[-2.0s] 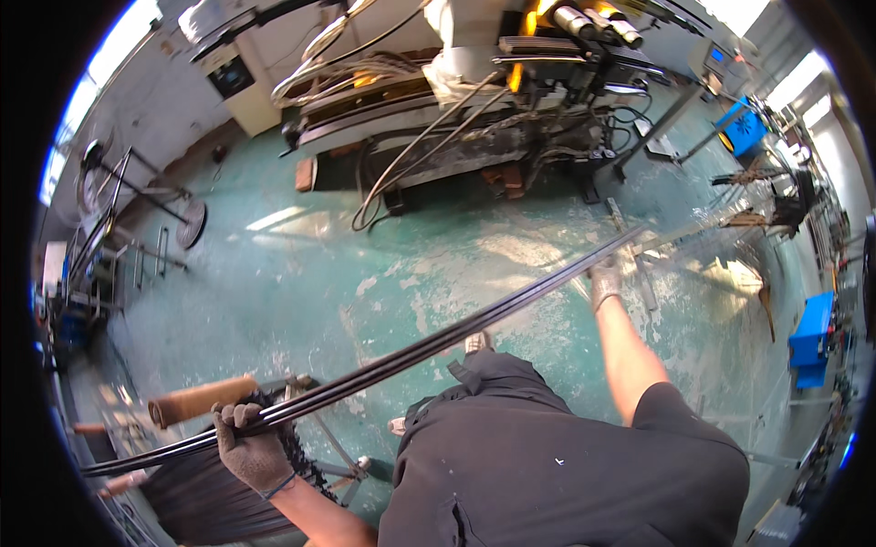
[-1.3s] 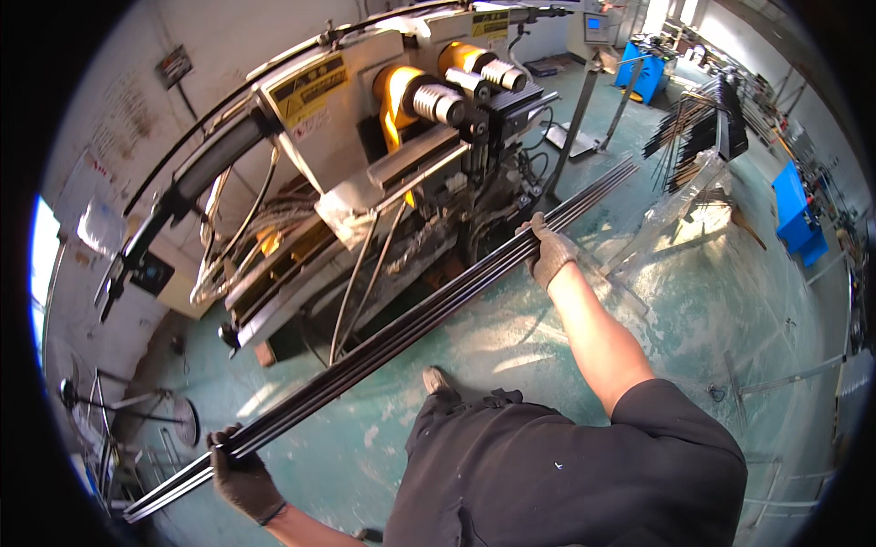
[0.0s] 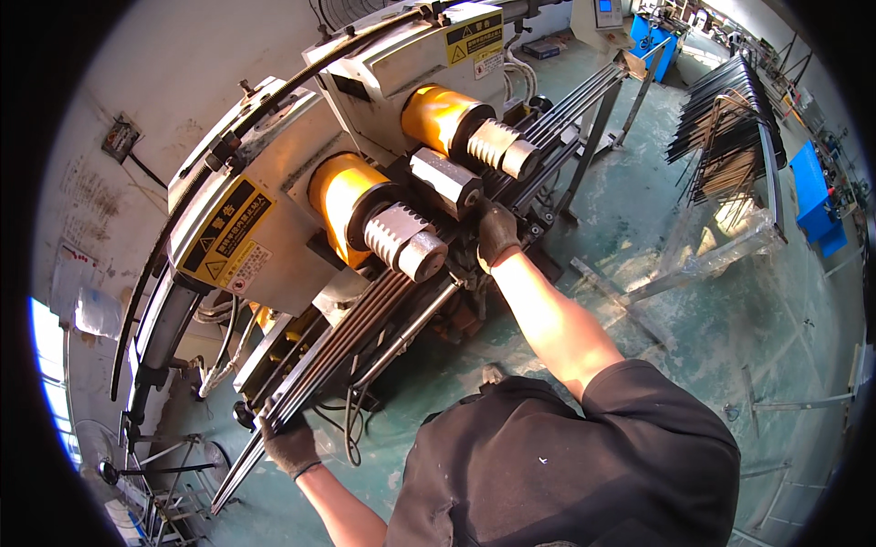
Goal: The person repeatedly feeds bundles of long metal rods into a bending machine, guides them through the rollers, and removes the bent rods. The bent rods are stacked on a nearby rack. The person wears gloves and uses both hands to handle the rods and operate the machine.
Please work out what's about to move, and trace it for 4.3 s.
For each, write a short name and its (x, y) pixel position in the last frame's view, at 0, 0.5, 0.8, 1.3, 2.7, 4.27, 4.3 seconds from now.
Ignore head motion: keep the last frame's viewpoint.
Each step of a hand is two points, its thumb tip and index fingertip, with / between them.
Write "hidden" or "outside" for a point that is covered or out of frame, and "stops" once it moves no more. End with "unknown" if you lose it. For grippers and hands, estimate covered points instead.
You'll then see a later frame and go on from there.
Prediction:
bundle of dark metal rods: (449, 239) (456, 244) (408, 277) (397, 285) (458, 254) (450, 220) (453, 221)
left hand: (261, 416)/(265, 400) (267, 407)/(274, 390) (296, 377)/(303, 361) (239, 457)/(239, 445) (239, 501)/(245, 483) (255, 450)/(253, 436) (257, 447)/(251, 433)
right hand: (477, 193)/(463, 197) (495, 205)/(487, 202) (503, 216)/(496, 207) (545, 304)/(538, 304) (470, 371)/(476, 380) (564, 153)/(570, 141) (556, 142)/(562, 127)

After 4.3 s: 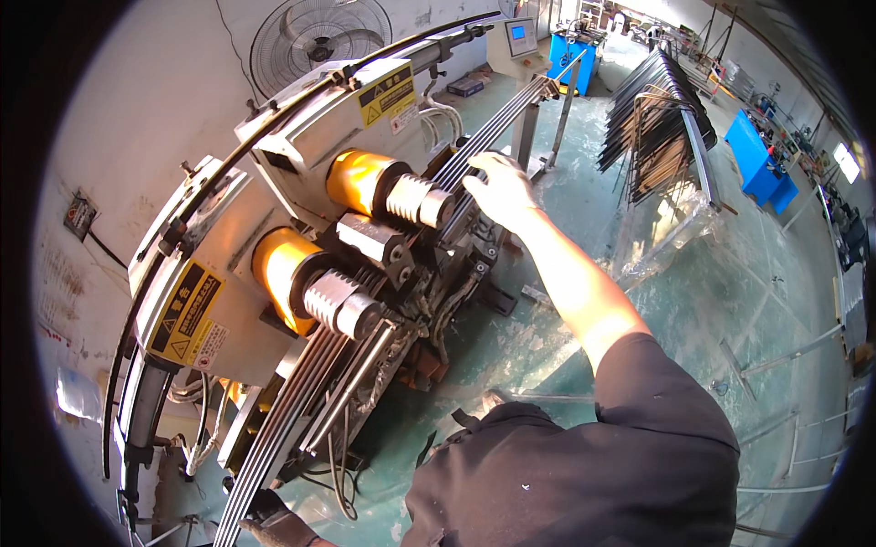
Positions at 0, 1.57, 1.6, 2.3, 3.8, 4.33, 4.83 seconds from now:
bundle of dark metal rods: (387, 278) (422, 256) (423, 254) (429, 262) (415, 261) (407, 271) (431, 285)
left hand: (250, 515)/(241, 502) (140, 107)/(132, 95) (142, 108)/(134, 96) (149, 109)/(138, 98) (152, 176)/(145, 176) (137, 190)/(134, 204) (80, 341)/(78, 340)
right hand: (473, 183)/(478, 167) outside outside outside/(361, 1) (465, 91)/(469, 86) (390, 245)/(383, 251) (407, 274)/(402, 280)

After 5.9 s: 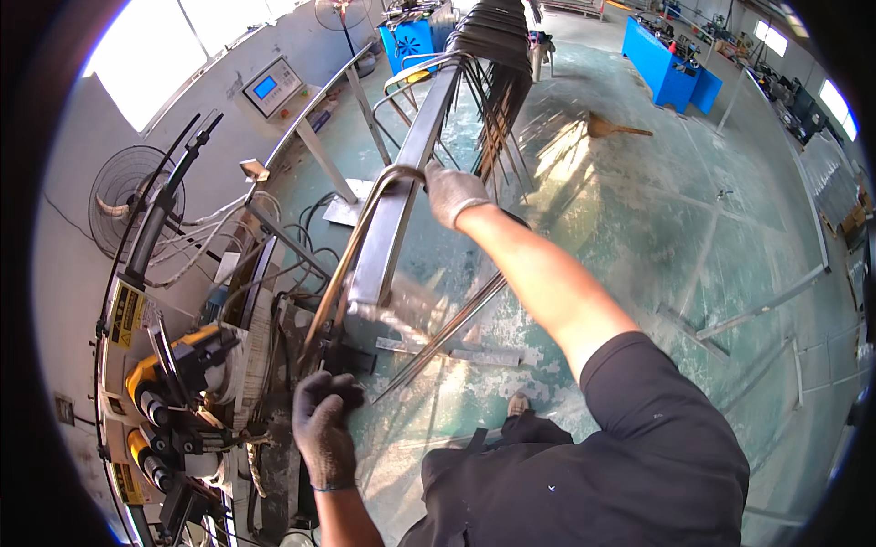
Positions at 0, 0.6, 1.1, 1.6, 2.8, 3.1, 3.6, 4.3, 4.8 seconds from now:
bundle of dark metal rods: (431, 178) (457, 131) (468, 119) (467, 102) (475, 68) hidden hidden hidden hidden
bunch of U-shaped bent metal rods: (452, 68) (452, 68) (428, 98) (433, 124) (468, 66) hidden hidden hidden hidden
left hand: (336, 402)/(327, 374) (427, 136)/(403, 125) (448, 105)/(424, 93) (438, 84)/(419, 90) (453, 161)/(441, 143) (537, 354)/(528, 359) (567, 508)/(564, 506) outside unknown
right hand: (440, 182)/(440, 180) (447, 134)/(444, 129) (469, 83)/(476, 74) (486, 106)/(484, 102) (481, 59)/(473, 52) (517, 90)/(523, 87) (526, 355)/(524, 346) outside outside

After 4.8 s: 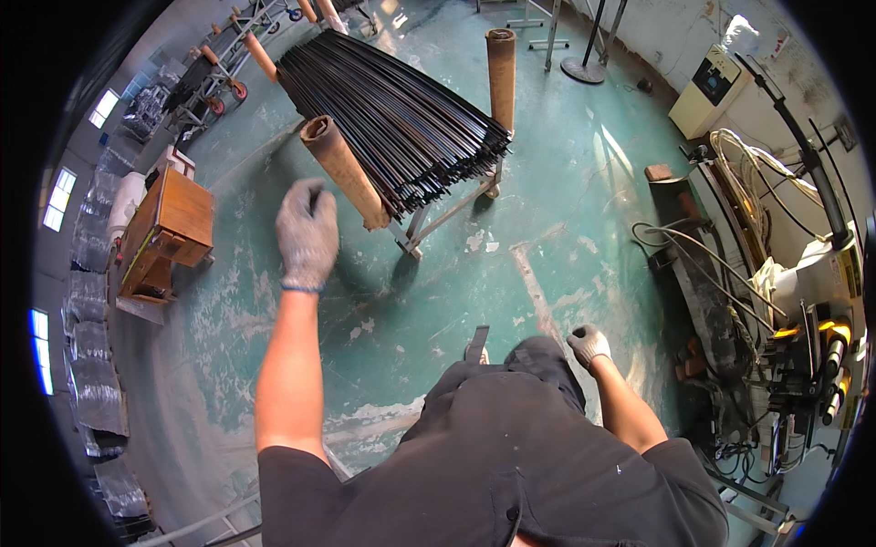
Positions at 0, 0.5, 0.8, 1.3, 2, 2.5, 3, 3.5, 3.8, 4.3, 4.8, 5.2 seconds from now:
bundle of dark metal rods: hidden hidden hidden (348, 133) (360, 113) (363, 94) (426, 168) (531, 221) (643, 229) (734, 277) (781, 275) (802, 329)
left hand: (327, 198)/(322, 187) (316, 117)/(312, 116) (318, 115)/(317, 114) (316, 122)/(316, 118) (316, 125)/(317, 119) (319, 115)/(321, 108) (425, 169)/(431, 176) (466, 117)/(469, 118) (651, 44)/(655, 50) (838, 218)/(830, 225) (806, 144)/(806, 153) (784, 163)/(785, 172)
right hand: (567, 336)/(574, 334) (410, 194)/(422, 186) (369, 182)/(389, 165) (379, 178)/(392, 174) (398, 151)/(417, 149) (427, 147)/(440, 149) (603, 310)/(616, 314) (617, 347)/(617, 347) (638, 345)/(640, 350) (670, 334)/(667, 341) (741, 374)/(740, 370) (795, 393)/(792, 391)

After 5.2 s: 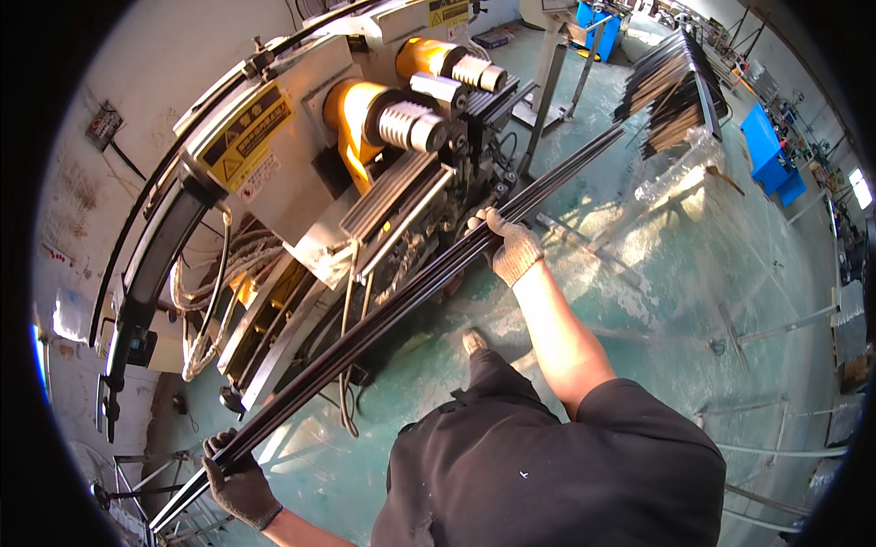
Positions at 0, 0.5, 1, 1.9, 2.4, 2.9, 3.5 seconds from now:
bundle of dark metal rods: (418, 290) (446, 170) (447, 156) (435, 167) (419, 208) (364, 208) (326, 254)
left hand: (206, 451)/(212, 433) (234, 384)/(240, 368) (258, 359)/(264, 346) (266, 331)/(273, 318) (303, 281)/(310, 271) (228, 422)/(228, 410) (214, 450)/(207, 442)
right hand: (497, 211)/(493, 212) (478, 120)/(472, 123) (468, 112)/(457, 119) (451, 140)/(449, 130) (462, 148)/(465, 140) (551, 258)/(542, 245) (541, 291)/(531, 283)

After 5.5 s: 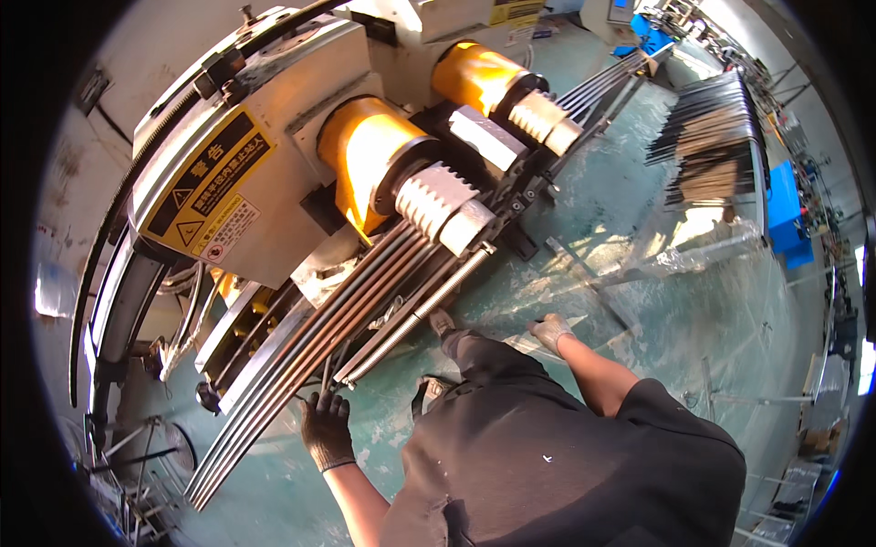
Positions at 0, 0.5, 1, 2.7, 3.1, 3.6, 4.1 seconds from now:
bundle of dark metal rods: (482, 198) (482, 198) (477, 190) (533, 186) (571, 185) (567, 186) (558, 193)
left hand: (300, 403)/(317, 390) (256, 436)/(270, 406) (230, 409)/(230, 385) unknown
right hand: (528, 320)/(532, 320) (607, 153)/(614, 146) (573, 90)/(598, 80) unknown

